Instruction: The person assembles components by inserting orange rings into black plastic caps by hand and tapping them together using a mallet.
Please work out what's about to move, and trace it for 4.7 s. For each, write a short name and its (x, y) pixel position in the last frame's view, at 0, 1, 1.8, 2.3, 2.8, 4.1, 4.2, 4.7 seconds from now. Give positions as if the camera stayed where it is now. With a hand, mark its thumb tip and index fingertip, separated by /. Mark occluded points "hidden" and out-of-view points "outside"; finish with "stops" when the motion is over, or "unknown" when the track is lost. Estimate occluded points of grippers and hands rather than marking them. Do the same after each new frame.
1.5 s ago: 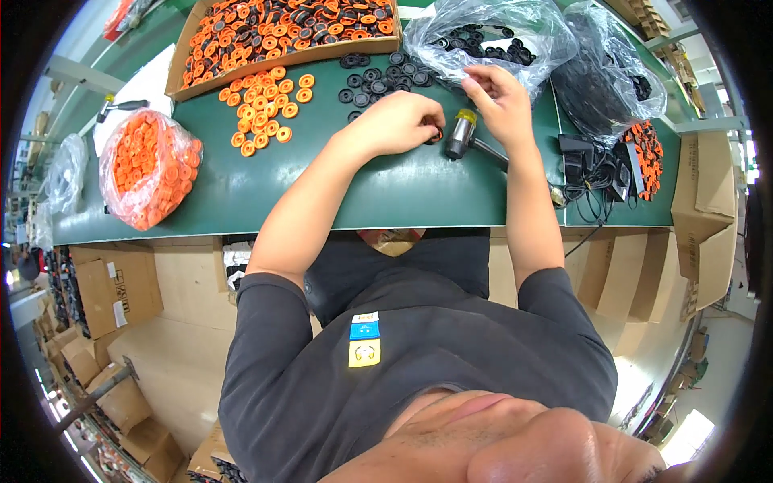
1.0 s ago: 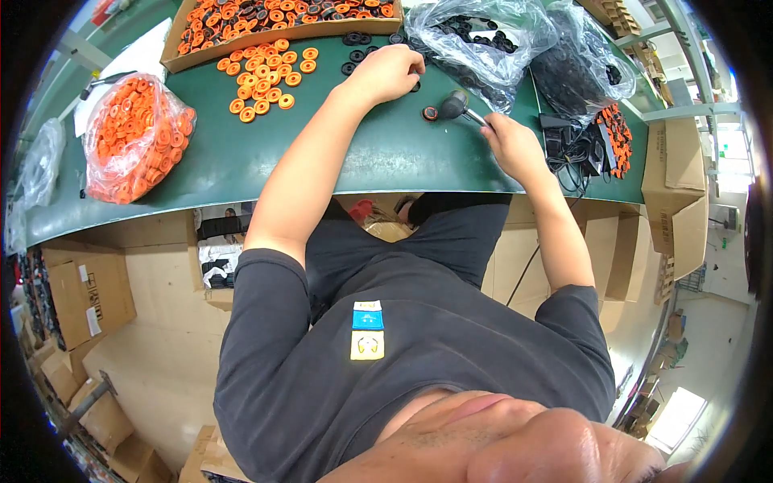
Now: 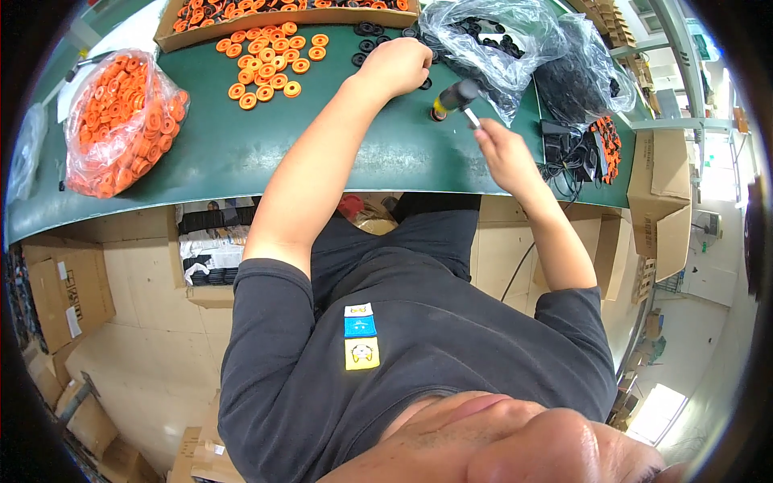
mallet with black and yellow head: (472, 118) (466, 121) (504, 128) (528, 134) stops
assembled black and orange cap: (436, 116) (436, 116) (387, 5) hidden hidden hidden hidden hidden
orange ring: hidden hidden hidden hidden (398, 33) (422, 52) stops
black plastic cap: hidden hidden hidden (388, 79) (402, 67) (434, 49) stops
left hand: (421, 72)/(422, 68) (420, 73)/(423, 66) (402, 16)/(394, 1) (292, 92)/(285, 86) (398, 40)/(398, 27) (422, 60)/(427, 44) (422, 59)/(427, 44) (417, 54)/(421, 41)
right hand: (477, 131)/(477, 131) (471, 131)/(473, 133) (427, 76)/(424, 65) (399, 89)/(395, 75) (406, 73)/(399, 69) (427, 62)/(437, 42) stops

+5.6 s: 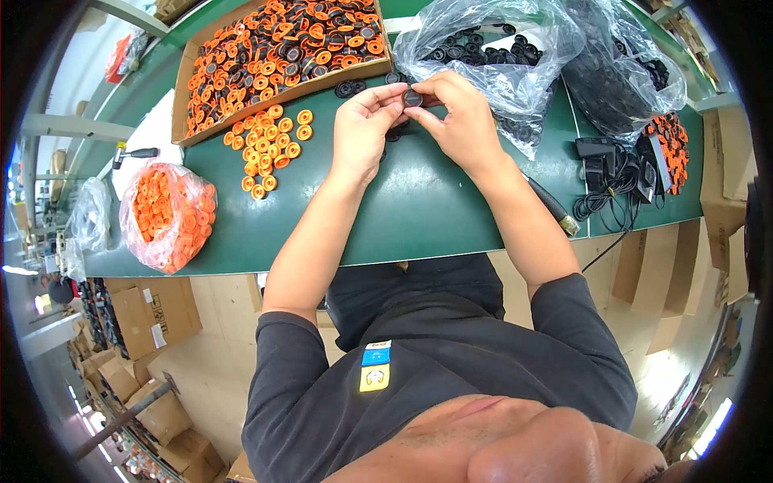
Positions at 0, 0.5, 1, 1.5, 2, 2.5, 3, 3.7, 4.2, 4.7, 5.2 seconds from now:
orange ring: (406, 99) (407, 96) (408, 93) (409, 90) (411, 89) hidden hidden hidden (413, 98) (415, 97) (420, 109)
right hand: (413, 113)/(419, 92) (411, 114)/(413, 90) (407, 112)/(410, 88) (409, 104)/(405, 88) (413, 104)/(412, 89) (429, 85)/(412, 85) (425, 89)/(411, 82) (427, 89)/(414, 87) (428, 85)/(414, 87) (430, 85)/(414, 85) (414, 98)/(412, 89)

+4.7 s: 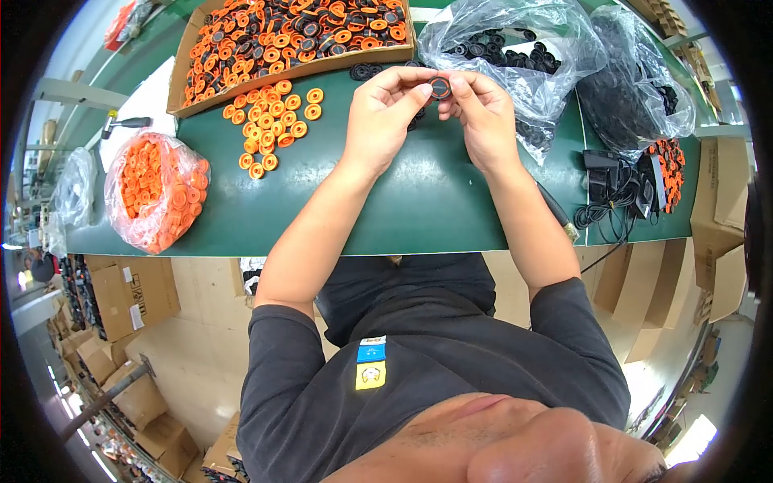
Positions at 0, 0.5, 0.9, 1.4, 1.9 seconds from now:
mallet with black and yellow head: (542, 192) (542, 192) (542, 192) (513, 166) (483, 197)
orange ring: (438, 88) (439, 101) (440, 110) (451, 171) hidden
black plastic cap: (440, 87) (432, 88) (440, 108) (451, 167) (451, 167)
left hand: (428, 85)/(437, 74) (426, 88)/(428, 76) (439, 106)/(441, 99) (451, 135)/(455, 127) (437, 103)/(441, 96)
right hand: (455, 79)/(436, 76) (436, 89)/(433, 80) (465, 110)/(464, 99) (532, 181)/(537, 174) (512, 213)/(513, 203)

